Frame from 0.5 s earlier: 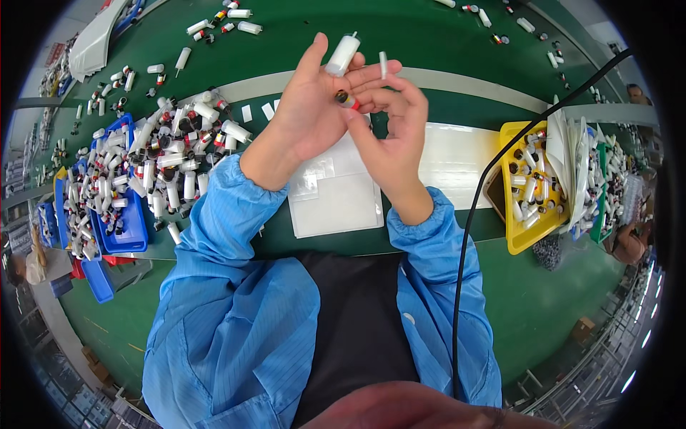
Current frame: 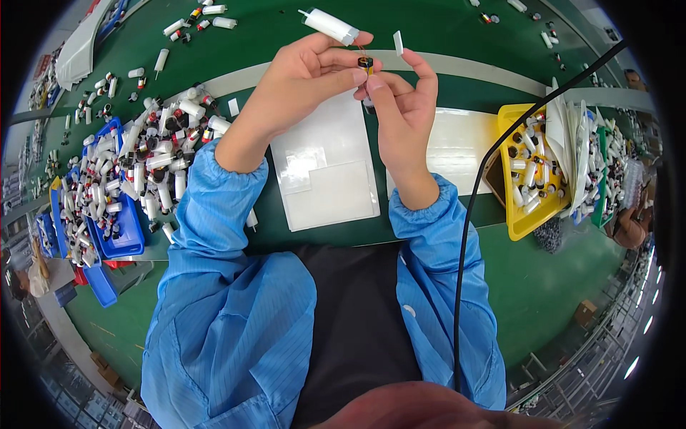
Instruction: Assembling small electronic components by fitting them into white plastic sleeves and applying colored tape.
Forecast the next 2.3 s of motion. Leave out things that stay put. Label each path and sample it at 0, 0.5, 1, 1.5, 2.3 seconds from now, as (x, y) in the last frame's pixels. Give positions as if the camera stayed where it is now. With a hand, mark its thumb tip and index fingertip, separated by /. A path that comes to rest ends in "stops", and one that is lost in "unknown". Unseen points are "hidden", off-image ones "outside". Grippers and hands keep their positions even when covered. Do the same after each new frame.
white cylinder with wired black and red component: (333, 28) (328, 27) (343, 41) (345, 50) (322, 61)
small white tape strip: (398, 43) (401, 59) (366, 76) (371, 75) hidden
left hand: (357, 71)/(365, 38) (354, 64)/(364, 40) (361, 76)/(372, 53) (364, 77)/(378, 58) (342, 54)/(351, 36)
right hand: (370, 82)/(401, 53) (404, 73)/(414, 59) (383, 76)/(380, 68) (384, 75)/(385, 70) (385, 76)/(374, 69)

